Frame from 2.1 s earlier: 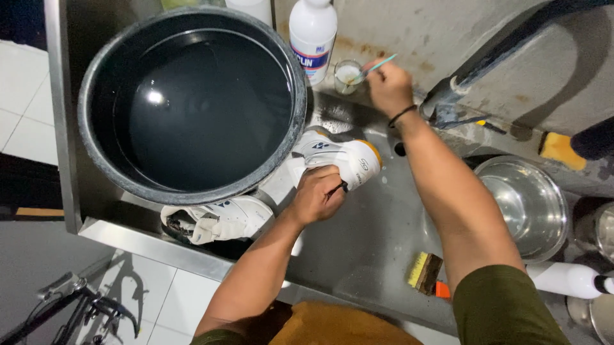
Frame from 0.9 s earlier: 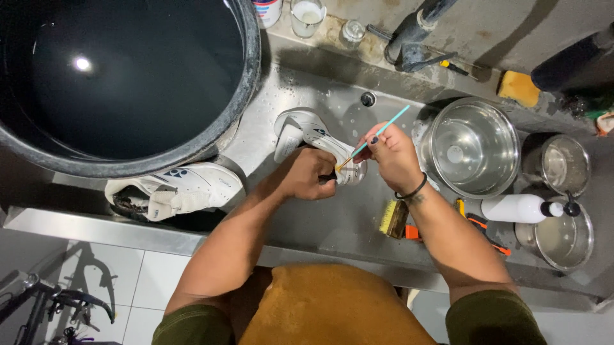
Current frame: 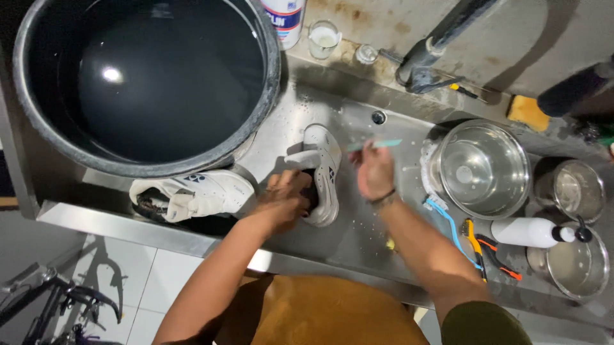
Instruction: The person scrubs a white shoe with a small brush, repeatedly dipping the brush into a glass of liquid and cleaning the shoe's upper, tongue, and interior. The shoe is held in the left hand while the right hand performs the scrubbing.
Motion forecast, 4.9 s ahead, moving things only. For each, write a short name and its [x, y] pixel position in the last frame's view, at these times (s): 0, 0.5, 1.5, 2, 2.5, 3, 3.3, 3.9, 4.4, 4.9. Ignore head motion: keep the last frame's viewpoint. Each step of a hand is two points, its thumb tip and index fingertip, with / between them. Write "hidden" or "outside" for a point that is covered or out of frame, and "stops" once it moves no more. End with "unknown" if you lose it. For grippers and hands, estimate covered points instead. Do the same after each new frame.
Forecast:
white sneaker with navy logo: [320, 174] [309, 174] [322, 159] [320, 161] [312, 153] [311, 155] stops
small teal-handled paintbrush: [372, 145] [349, 28] [350, 172] [352, 183] [372, 134] [357, 29] [349, 109] [342, 165] [339, 164] [338, 180]
left hand: [303, 215]/[307, 187] [286, 191]/[292, 179] [304, 175]/[310, 175] [307, 171]/[311, 172] [300, 164]/[304, 167] [302, 165]/[301, 171] [309, 166]/[305, 172] [293, 160]/[299, 165] stops
right hand: [367, 138]/[363, 145] [347, 32]/[343, 30] [346, 167]/[347, 169] [343, 178]/[344, 183] [365, 127]/[358, 138] [363, 28]/[358, 27] [345, 110]/[342, 111] [339, 160]/[334, 168] [336, 162]/[333, 167] [338, 174]/[331, 185]

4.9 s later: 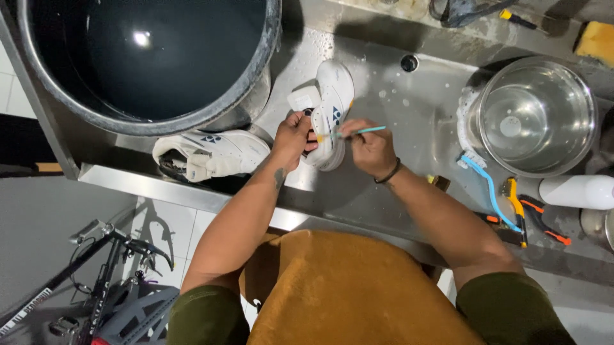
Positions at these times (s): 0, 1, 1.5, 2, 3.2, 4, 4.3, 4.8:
white sneaker with navy logo: [328, 114] [307, 95] [312, 99] [314, 100] [316, 98] [325, 104] [323, 110] [319, 106]
small teal-handled paintbrush: [351, 133] [356, 118] [359, 110] [365, 124] [348, 116] [349, 113] [347, 108] outside
left hand: [306, 115]/[312, 120] [312, 117]/[304, 94] [314, 118]/[306, 95] [311, 126]/[302, 94] [303, 124]/[303, 98] [302, 124]/[307, 102] [300, 123]/[309, 105] [298, 105]/[303, 101]
right hand: [351, 127]/[343, 140] outside [359, 104]/[352, 115] [366, 119]/[357, 129] [348, 111]/[341, 123] [349, 112]/[340, 117] [344, 108]/[340, 113] outside

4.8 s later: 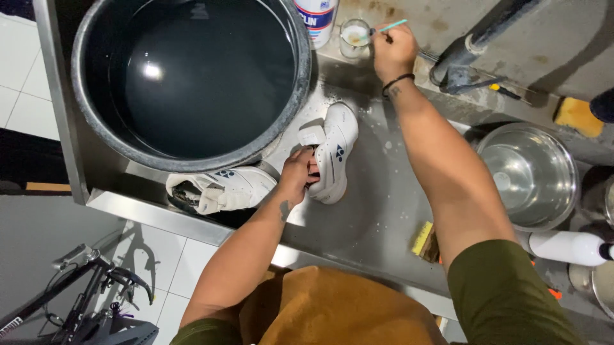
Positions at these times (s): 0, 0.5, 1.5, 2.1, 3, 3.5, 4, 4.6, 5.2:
white sneaker with navy logo: [332, 152] [331, 153] [333, 153] [333, 154] [335, 153] [337, 153] [327, 145] [321, 139] [330, 140]
small teal-handled paintbrush: [380, 31] [366, 144] [356, 170] [360, 175] [352, 182] [355, 183] [394, 118] [419, 47] [367, 172]
left hand: [313, 151]/[316, 147] [305, 151]/[311, 153] [307, 152]/[313, 153] [308, 154]/[313, 153] [309, 154]/[316, 154] [313, 155]/[314, 152] [319, 155]/[320, 145] [326, 164]/[320, 137] [338, 174]/[325, 143]
right hand: [378, 34]/[374, 37] [362, 144]/[363, 143] [355, 167]/[357, 167] [353, 172]/[351, 177] [353, 181]/[348, 184] [353, 182]/[351, 186] [386, 115]/[386, 118] [413, 45]/[412, 51] [368, 167]/[368, 170]

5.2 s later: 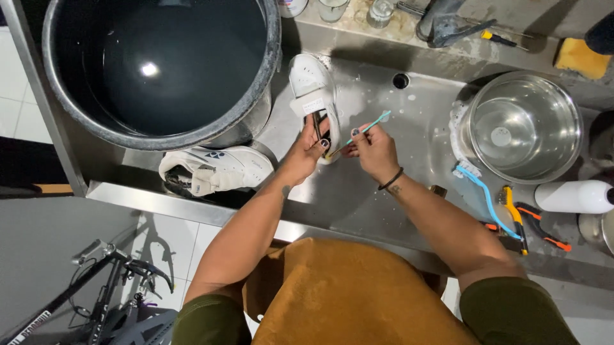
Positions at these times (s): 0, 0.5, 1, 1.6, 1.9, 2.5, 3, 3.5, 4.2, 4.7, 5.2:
white sneaker with navy logo: [315, 107] [314, 109] [316, 114] [315, 115] [316, 117] [309, 116] [311, 118] [313, 119] [314, 116] [316, 117] [320, 121]
small teal-handled paintbrush: [356, 136] [359, 135] [358, 126] [347, 136] [345, 135] outside [382, 46] [345, 118] [355, 131] [349, 126] [353, 115]
left hand: [326, 141]/[311, 111] [324, 142]/[308, 111] [322, 139]/[308, 113] [323, 137]/[308, 110] [325, 136]/[309, 110] [315, 129]/[313, 110] [311, 130]/[310, 114] [309, 128]/[304, 114] [307, 131]/[301, 111] [301, 134]/[296, 115] [302, 137]/[305, 119]
right hand: [355, 131]/[356, 134] [357, 130]/[356, 137] [354, 121]/[351, 128] [344, 131]/[344, 139] [344, 129]/[348, 138] outside [380, 47]/[376, 46] [345, 118]/[338, 120] [354, 131]/[348, 133] [348, 126]/[345, 126] [351, 117]/[350, 116]

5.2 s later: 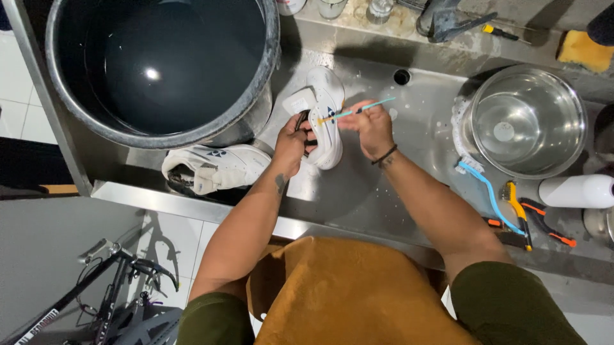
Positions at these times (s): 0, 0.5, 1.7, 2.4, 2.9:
small teal-handled paintbrush: [355, 110] [355, 137] [363, 133] [378, 11] [386, 6]
right hand: [353, 112]/[351, 111] [352, 134]/[349, 138] [361, 128]/[360, 135] [375, 5]/[368, 11] [385, 0]/[381, 8]

